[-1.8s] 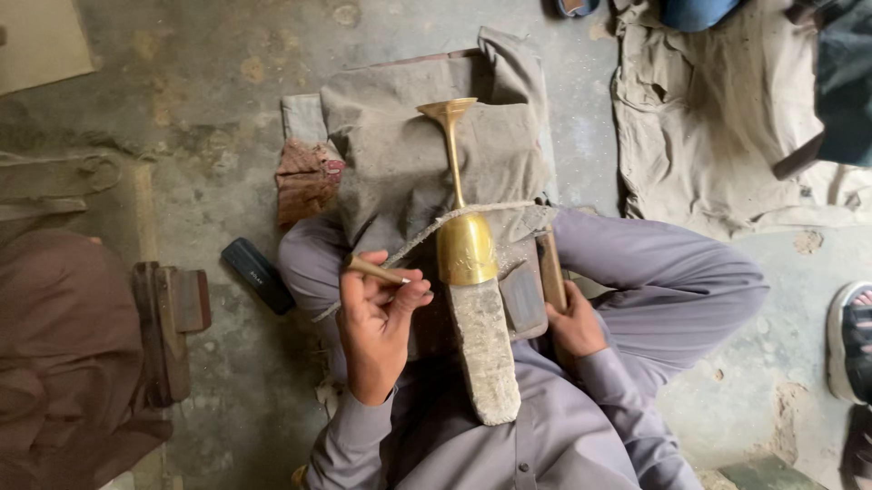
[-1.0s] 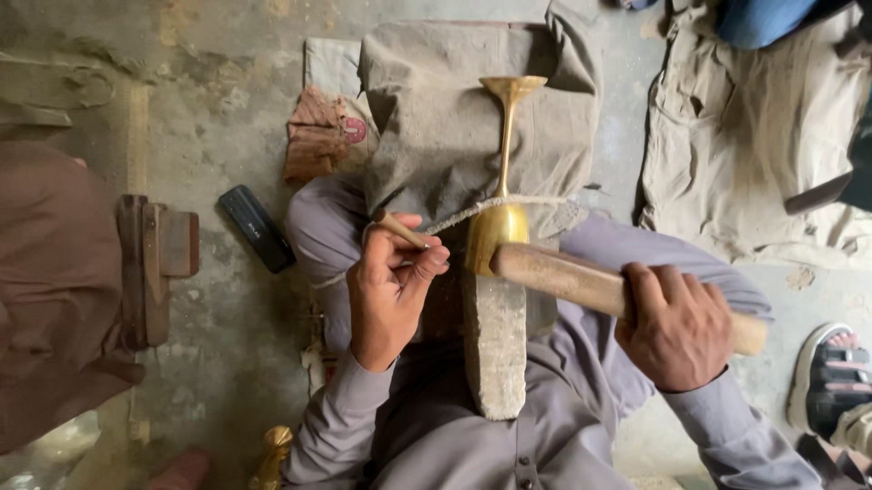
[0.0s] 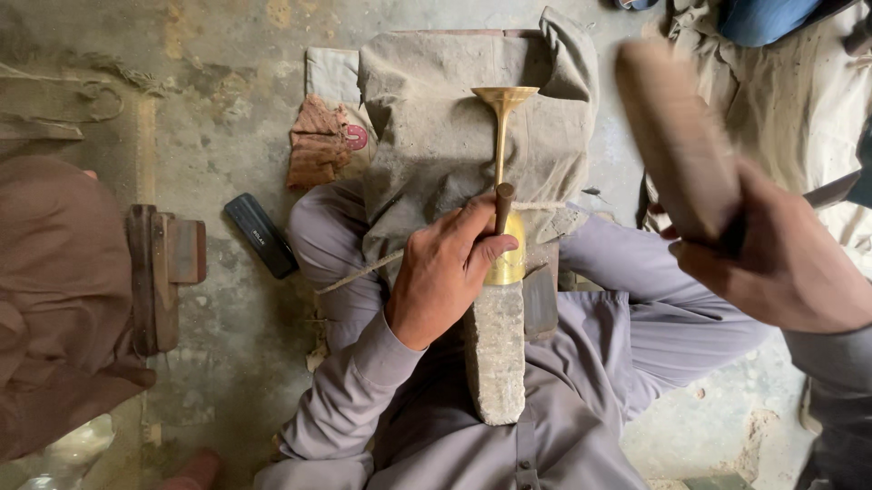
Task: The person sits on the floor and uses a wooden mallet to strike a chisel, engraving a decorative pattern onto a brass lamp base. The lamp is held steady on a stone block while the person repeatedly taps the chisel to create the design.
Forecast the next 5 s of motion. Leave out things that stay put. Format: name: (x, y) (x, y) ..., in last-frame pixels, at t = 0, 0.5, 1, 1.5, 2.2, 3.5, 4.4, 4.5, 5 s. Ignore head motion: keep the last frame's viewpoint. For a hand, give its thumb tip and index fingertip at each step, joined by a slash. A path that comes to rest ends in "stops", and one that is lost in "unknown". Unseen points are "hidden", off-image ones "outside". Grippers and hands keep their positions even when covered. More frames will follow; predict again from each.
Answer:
flat wooden mallet stick: (702, 184) (701, 153) (713, 139) (739, 102) (714, 145) (705, 173) (700, 203) (679, 218) (663, 281)
small engraving chisel: (501, 214) (504, 215) (502, 216) (506, 217) (508, 220) (512, 221) (516, 224) (517, 226) (398, 215)
left hand: (516, 241)/(503, 195) (518, 239)/(502, 204) (515, 240)/(499, 205) (518, 244)/(503, 205) (519, 247)/(509, 206) (521, 249)/(509, 211) (522, 250)/(517, 204) (523, 249)/(513, 215) (431, 228)/(416, 211)
right hand: (673, 246)/(696, 172) (713, 167)/(717, 100) (693, 168)/(706, 98) (693, 168)/(701, 104) (716, 168)/(711, 108) (714, 193)/(712, 133) (713, 222)/(711, 167) (702, 224)/(710, 175) (662, 264)/(657, 251)

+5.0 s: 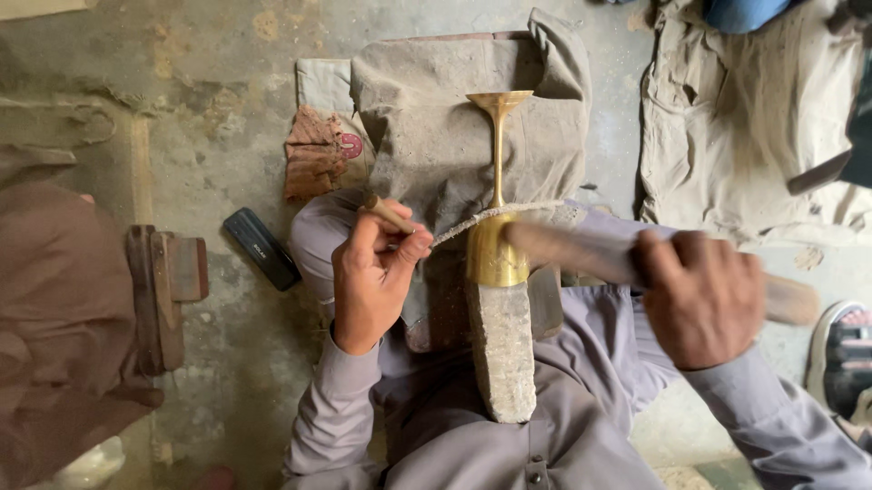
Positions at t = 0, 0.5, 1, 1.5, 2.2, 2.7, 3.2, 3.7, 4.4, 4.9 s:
flat wooden mallet stick: (661, 269) (665, 269) (719, 214) (662, 229) (661, 224) (651, 225) (689, 226) (678, 187) (673, 223) (707, 197)
small engraving chisel: (394, 219) (452, 242) (525, 244) (534, 244) (536, 244) (541, 242) (493, 232) (490, 237) (387, 215) (483, 237)
goblet-shaped brass lamp base: (497, 206) (516, 211) stops
left hand: (428, 230)/(411, 214) (476, 260)/(462, 242) (528, 266)/(523, 230) (541, 268)/(551, 219) (540, 268)/(544, 229) (541, 262)/(546, 221) (513, 254)/(508, 226) (509, 259)/(497, 229) (420, 230)/(402, 212) (507, 258)/(490, 235)
right hand: (659, 253)/(654, 240) (661, 275)/(670, 247) (651, 282)/(691, 237) (673, 248)/(695, 194) (671, 242)/(678, 201) (663, 241)/(667, 206) (666, 248)/(693, 212) (659, 218)/(680, 160) (665, 213)/(660, 181) (750, 220)/(745, 179)

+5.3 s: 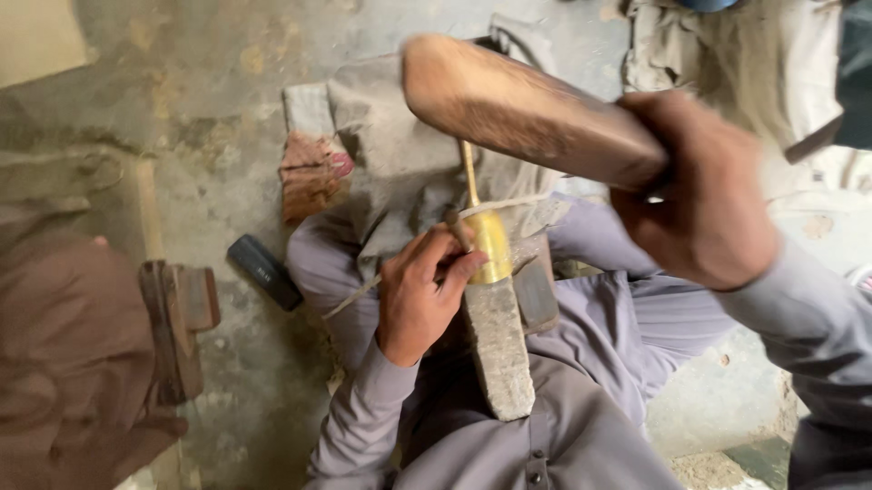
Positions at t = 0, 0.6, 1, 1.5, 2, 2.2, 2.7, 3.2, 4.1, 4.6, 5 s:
flat wooden mallet stick: (606, 146) (559, 144) (594, 172) (589, 176) (579, 183) (595, 190) (587, 217) (525, 129) (497, 114) (526, 151) (574, 168)
left hand: (484, 253)/(466, 243) (481, 248)/(463, 237) (487, 250)/(468, 238) (488, 251)/(468, 242) (488, 256)/(471, 240) (488, 257)/(472, 238) (467, 247)/(463, 231) (480, 240)/(459, 229) (479, 244)/(457, 234) stops
right hand: (612, 178)/(611, 117) (590, 173)/(571, 127) (601, 166)/(580, 139) (586, 186)/(575, 149) (597, 188)/(589, 150) (599, 187)/(592, 155) (595, 214)/(599, 172) (534, 168)/(544, 107) (524, 153)/(529, 120) (532, 145)/(539, 121) (574, 152)/(592, 140)

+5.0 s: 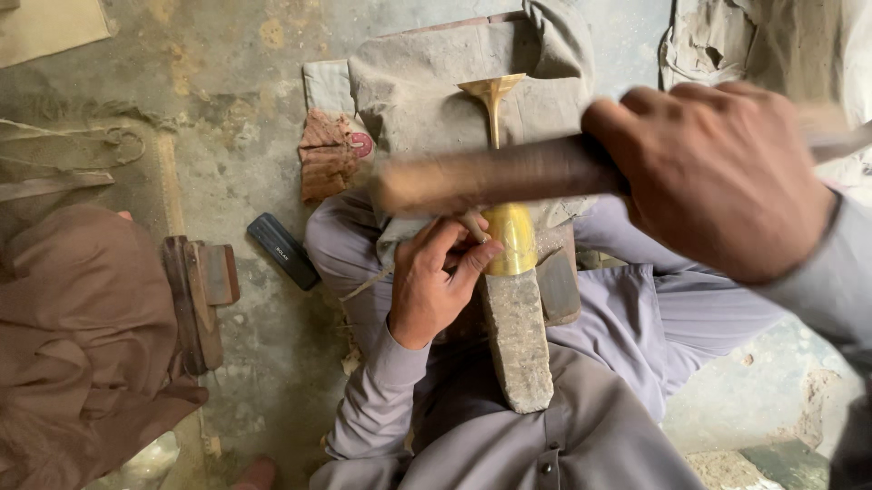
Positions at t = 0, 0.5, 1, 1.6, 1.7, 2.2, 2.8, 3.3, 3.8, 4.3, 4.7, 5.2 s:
flat wooden mallet stick: (606, 161) (827, 286) (820, 303) (822, 308) (826, 310) (802, 171) (675, 57) outside (704, 99) (730, 85) (737, 107) (711, 171)
small engraving chisel: (473, 226) (374, 264) (401, 291) (423, 273) (431, 252) (495, 183) (503, 176) (509, 177) (508, 181) (511, 185) (515, 186) (517, 197)
left hand: (499, 243)/(478, 230) (405, 271)/(390, 258) (433, 305)/(414, 290) (455, 289)/(436, 269) (463, 272)/(442, 247) (517, 214)/(493, 181) (518, 208)/(494, 179) (522, 209)/(495, 188) (521, 210)/(496, 186) (521, 215)/(506, 182) stops
right hand: (608, 143)/(628, 131) (756, 285)/(768, 289) (755, 304)/(755, 300) (755, 310)/(753, 306) (759, 309)/(758, 306) (761, 221)/(828, 145) (690, 101)/(663, 11) (713, 89)/(716, 36) (720, 110)/(702, 36) (735, 116)/(762, 41) (747, 136)/(758, 48) (767, 184)/(733, 112)

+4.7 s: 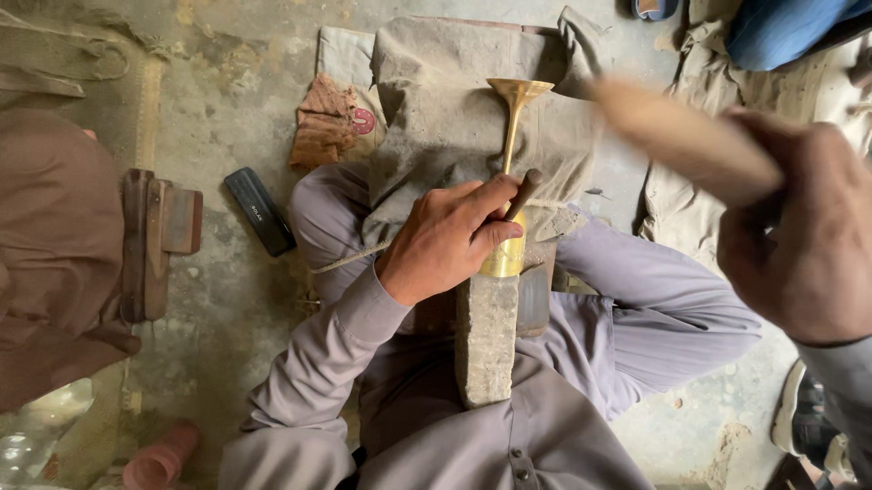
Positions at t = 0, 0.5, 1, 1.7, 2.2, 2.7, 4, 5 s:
flat wooden mallet stick: (736, 166) (702, 218) (727, 202) (673, 270) (689, 249) (730, 232) (716, 326) (729, 278)
small engraving chisel: (520, 197) (521, 208) (491, 224) (384, 224) (443, 236) (447, 269) hidden hidden
left hand: (523, 230)/(517, 193) (523, 224)/(520, 191) (508, 242)/(488, 227) (421, 239)/(399, 221) (468, 249)/(455, 219) (483, 268)/(465, 258) (494, 281)/(486, 258) (504, 271)/(493, 260)
right hand: (737, 194)/(765, 118) (746, 240)/(733, 169) (778, 229)/(765, 155) (618, 253)/(594, 234) (657, 233)/(631, 204) (734, 216)/(736, 181) (567, 281)/(562, 244) (588, 256)/(559, 228)

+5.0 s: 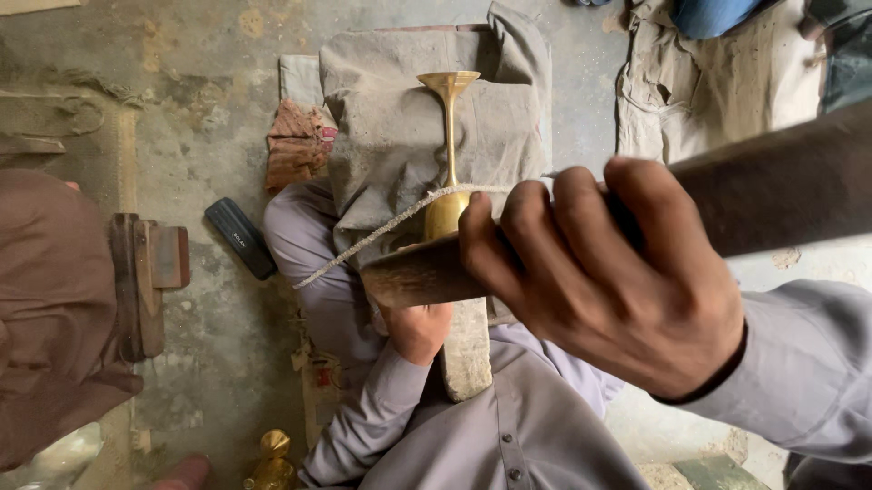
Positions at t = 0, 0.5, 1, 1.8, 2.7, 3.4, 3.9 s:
flat wooden mallet stick: (640, 215) (645, 222) (590, 254) (624, 224) (635, 249) (682, 219) (647, 208)
small engraving chisel: hidden hidden (428, 277) (436, 274) (434, 278) (394, 247) (367, 226)
left hand: (474, 254)/(460, 244) (477, 251)/(462, 246) (463, 252)/(446, 251) (469, 260)/(452, 251) (472, 255)/(451, 256) (478, 257)/(463, 255) (408, 235)/(371, 212)
right hand: (517, 218)/(479, 193) (502, 241)/(489, 208) (534, 251)/(510, 226) (528, 243)/(515, 210) (574, 233)/(557, 216) (583, 227)/(567, 197) (619, 244)/(648, 242)

